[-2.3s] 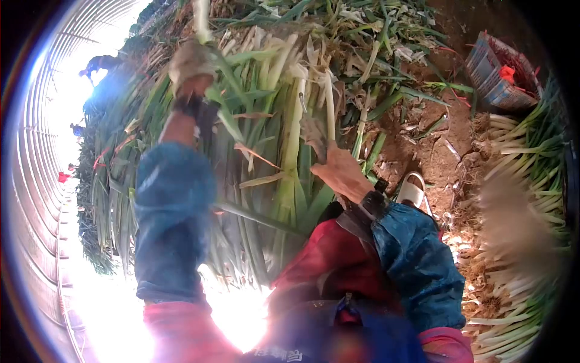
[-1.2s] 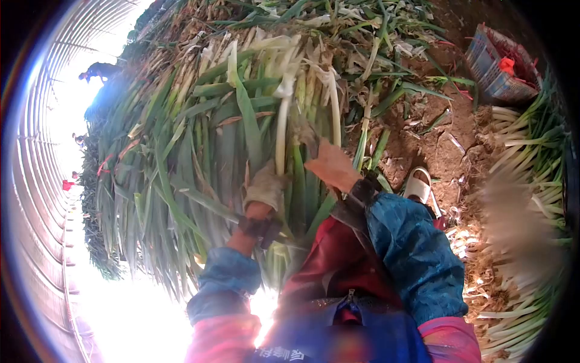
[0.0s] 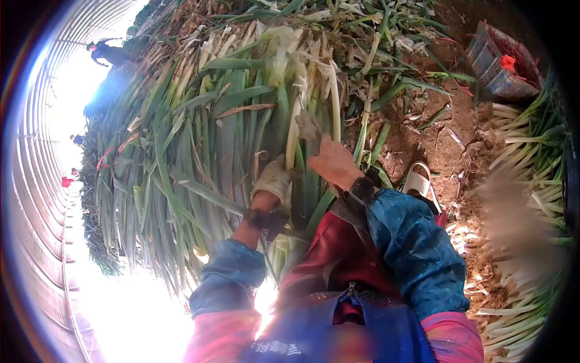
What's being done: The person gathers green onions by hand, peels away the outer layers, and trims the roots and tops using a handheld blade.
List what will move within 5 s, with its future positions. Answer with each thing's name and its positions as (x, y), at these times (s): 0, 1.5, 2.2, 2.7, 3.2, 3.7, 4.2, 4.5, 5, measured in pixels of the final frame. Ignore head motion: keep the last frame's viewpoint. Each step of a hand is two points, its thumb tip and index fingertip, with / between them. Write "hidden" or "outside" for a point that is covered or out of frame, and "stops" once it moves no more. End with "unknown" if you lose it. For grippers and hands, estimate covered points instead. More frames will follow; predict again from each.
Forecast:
handheld blade tool: (309, 130) (307, 124) (297, 126) (305, 121) (284, 155) (283, 156) (298, 141) (303, 123) (291, 130)
green onion with slender white stalk: (289, 171) (303, 169) stops
green onion with loose white skin: hidden hidden (266, 124) (268, 123) (254, 152) (256, 156) (260, 146) (260, 146) (263, 131)
long green onion leaf strip: hidden hidden hidden hidden hidden (250, 153) (231, 72) hidden hidden
left hand: (299, 171)/(295, 163) (235, 121)/(218, 107) (277, 147)/(274, 138) (274, 117)/(267, 111) (239, 124)/(244, 115) (242, 123)/(247, 117) (207, 62)/(209, 52) (255, 91)/(252, 85) (255, 105)/(250, 102)
right hand: (313, 158)/(324, 146) (309, 149)/(323, 133) (301, 158)/(315, 145) (305, 151)/(320, 139) (297, 190)/(307, 171) (296, 192)/(301, 167) (308, 177)/(314, 151) (306, 157)/(313, 133) (299, 170)/(300, 139)

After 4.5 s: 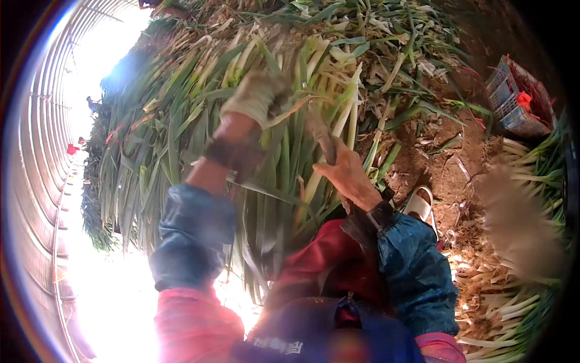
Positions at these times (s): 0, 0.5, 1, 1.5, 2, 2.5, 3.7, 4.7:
handheld blade tool: (320, 132) (307, 138) (306, 141) (308, 148) (300, 153) (314, 132) (291, 150) (292, 154)
green onion with loose white skin: (283, 145) (281, 135) (279, 149) (270, 167) (271, 170) (282, 171) (295, 195) (295, 195)
thick green onion: hidden hidden hidden hidden hidden (259, 126) (271, 139) (266, 166)
left hand: (277, 94)/(275, 87) (275, 107)/(270, 103) (290, 142)/(278, 139) (284, 158)/(275, 156) (283, 160)/(277, 155) (292, 163)/(281, 157) (277, 143)/(264, 133) (263, 147)/(263, 145)
right hand: (318, 166)/(328, 144) (309, 178)/(314, 148) (307, 174)/(313, 151) (309, 182)/(324, 165) (304, 185)/(319, 166) (313, 163)/(327, 150) (295, 181)/(307, 164) (297, 185)/(306, 166)

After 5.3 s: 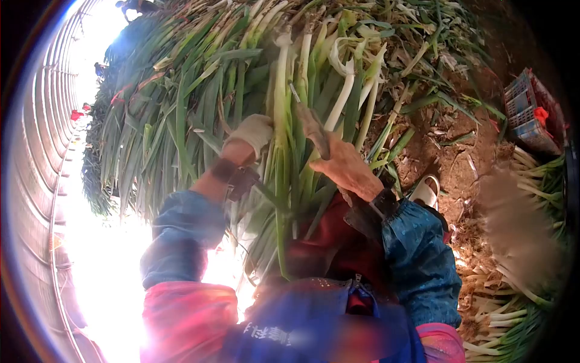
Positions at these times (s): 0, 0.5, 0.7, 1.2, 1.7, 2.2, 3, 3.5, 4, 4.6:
handheld blade tool: (310, 125) (309, 125) (306, 119) (304, 117) (349, 101) (328, 112) (318, 121) (321, 110) (329, 101) (318, 104)
thick green onion: (281, 141) (264, 136) (264, 162) (259, 182) (296, 108) (308, 137) stops
green onion with straight pale stalk: (303, 100) (303, 100) (303, 100) (303, 100) (298, 104) (295, 106) (299, 109) (295, 96) (291, 114) (281, 154)
left hand: (276, 126)/(274, 123) (279, 142)/(269, 137) (281, 168)/(274, 161) (280, 194)/(278, 188) (302, 116)/(294, 89) (307, 140)/(298, 121) (290, 94)/(286, 86) (306, 89)/(295, 82) (297, 114)/(296, 85) (288, 164)/(277, 130)
right hand: (315, 161)/(329, 148) (314, 162)/(326, 145) (311, 156)/(321, 136) (308, 148)/(321, 130) (338, 134)/(357, 118) (329, 147)/(346, 130) (317, 150)/(328, 145) (320, 141)/(333, 135) (327, 133)/(342, 126) (318, 132)/(333, 121)

